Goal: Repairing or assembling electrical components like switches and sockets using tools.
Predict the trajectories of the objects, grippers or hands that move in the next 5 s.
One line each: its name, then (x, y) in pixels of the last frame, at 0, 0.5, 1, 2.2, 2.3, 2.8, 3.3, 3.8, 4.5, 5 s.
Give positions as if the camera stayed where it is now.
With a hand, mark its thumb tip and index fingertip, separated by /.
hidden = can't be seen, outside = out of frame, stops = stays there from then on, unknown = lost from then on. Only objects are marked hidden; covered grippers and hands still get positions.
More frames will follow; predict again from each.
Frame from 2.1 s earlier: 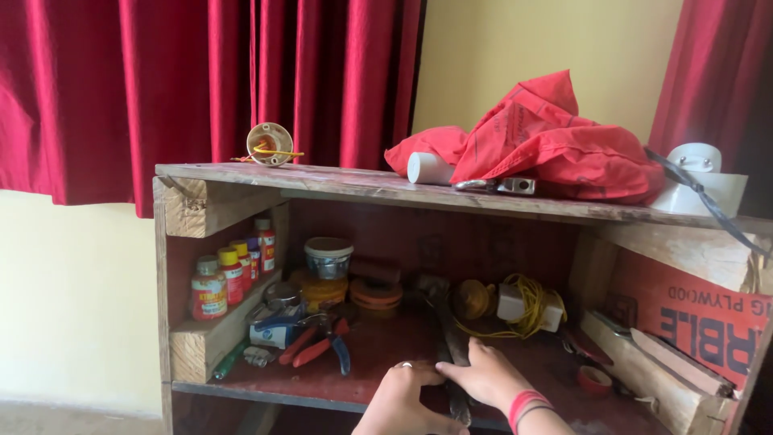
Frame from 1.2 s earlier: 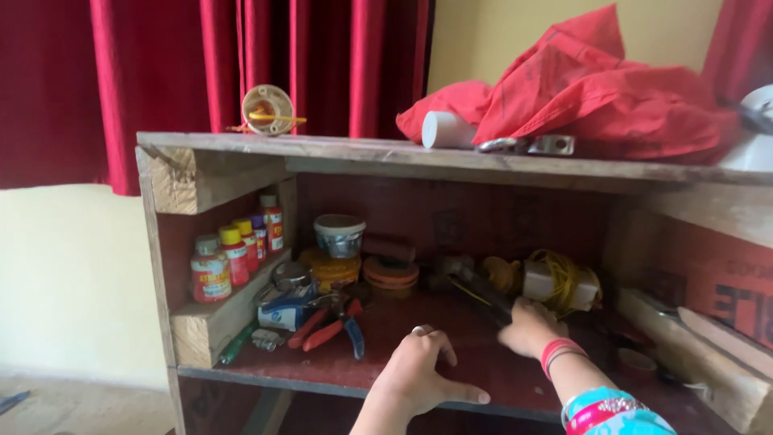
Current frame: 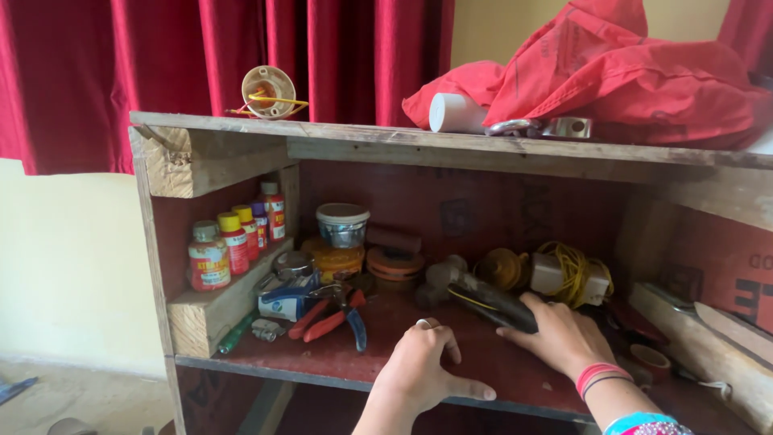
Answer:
pair of dark-handled hammers: (481, 297) (476, 286) (471, 282) (440, 269) (440, 269) hidden hidden hidden hidden hidden
white cylindrical capacitor: (455, 114) (455, 114) (455, 114) (455, 114) (455, 114) (455, 114) hidden hidden (453, 136) (420, 98)
red cloth bag: (592, 85) (592, 85) (592, 85) (592, 85) (592, 85) (592, 85) (592, 85) (569, 71) (574, 51) (557, 43)
left hand: (484, 402)/(447, 363) (487, 396)/(451, 362) (487, 398)/(453, 364) (499, 366)/(494, 304) (506, 347)/(513, 279) (512, 168)/(507, 95) (482, 91)/(470, 68) (461, 88)/(462, 72) (457, 152)/(428, 119) (413, 86)/(380, 103)
right hand: (500, 332)/(518, 311) (504, 315)/(513, 278) (503, 309)/(511, 273) (507, 323)/(492, 283) (513, 302)/(501, 254) (521, 176)/(532, 112) (488, 97)/(492, 57) (510, 90)/(516, 75) (478, 119)/(480, 64) (480, 99)/(476, 56)

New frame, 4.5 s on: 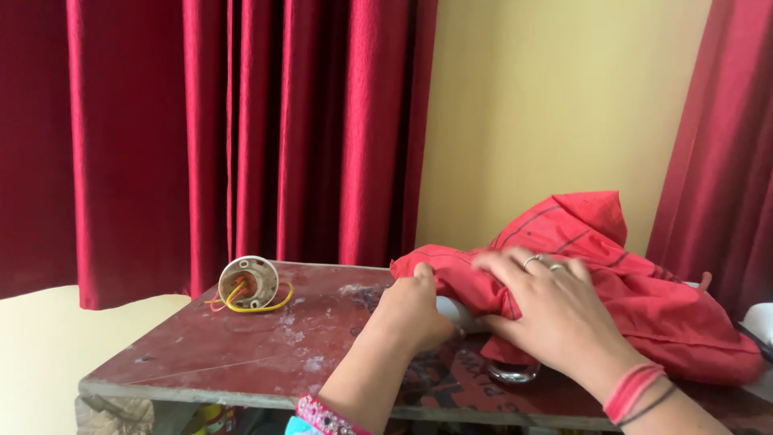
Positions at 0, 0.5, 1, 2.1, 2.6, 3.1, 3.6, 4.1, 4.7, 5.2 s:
white cylindrical capacitor: (452, 314) (422, 301) (417, 299) (426, 276) (414, 298) (438, 304) (442, 298) (450, 298) (477, 328) outside
round bulb holder with wires: (249, 284) (249, 284) (249, 284) (249, 284) (249, 284) (249, 284) (249, 284) (287, 301) (385, 331) outside
left hand: (458, 336)/(422, 285) (415, 295)/(374, 291) (423, 302)/(380, 277) (417, 256)/(398, 246) (431, 308)/(406, 275) (447, 297)/(416, 268) (322, 260)/(276, 224) (319, 285)/(280, 250) (433, 340)/(389, 273) outside
right hand: (484, 321)/(484, 257) (486, 297)/(479, 249) (429, 337)/(429, 277) (462, 298)/(460, 237) (484, 267)/(518, 225) (445, 339)/(471, 258) (437, 324)/(459, 262) (442, 324)/(462, 265) (471, 369)/(470, 287) outside/(611, 428)

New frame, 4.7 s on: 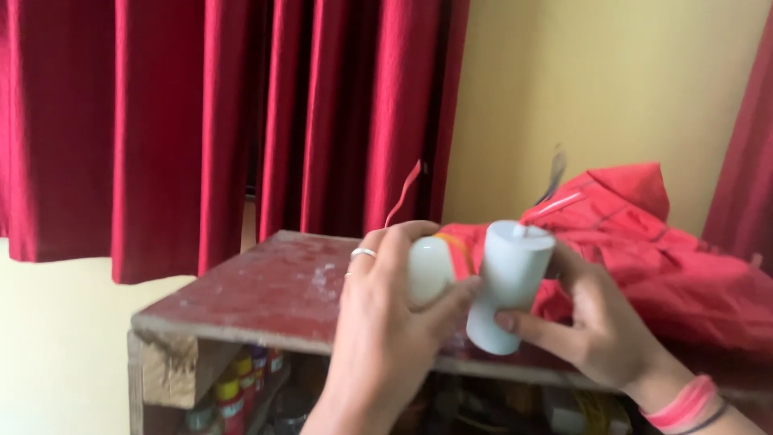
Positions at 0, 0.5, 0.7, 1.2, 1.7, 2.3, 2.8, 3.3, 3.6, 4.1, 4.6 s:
white cylindrical capacitor: (508, 288) outside outside outside outside (647, 413) (628, 402) (620, 398) (624, 402) (637, 404) (637, 404)
round bulb holder with wires: (428, 271) outside outside outside outside outside outside outside outside outside outside
left hand: (469, 290)/(427, 228) outside/(555, 432) outside outside/(588, 426) outside outside outside outside/(579, 434) outside/(577, 433) outside/(571, 430) outside/(578, 429)
right hand: (502, 324)/(502, 250) outside/(639, 394) outside/(682, 415) outside outside (628, 423)/(655, 405) (614, 415)/(626, 400) (610, 410)/(625, 394) (611, 418)/(626, 399) (634, 425)/(646, 414) outside

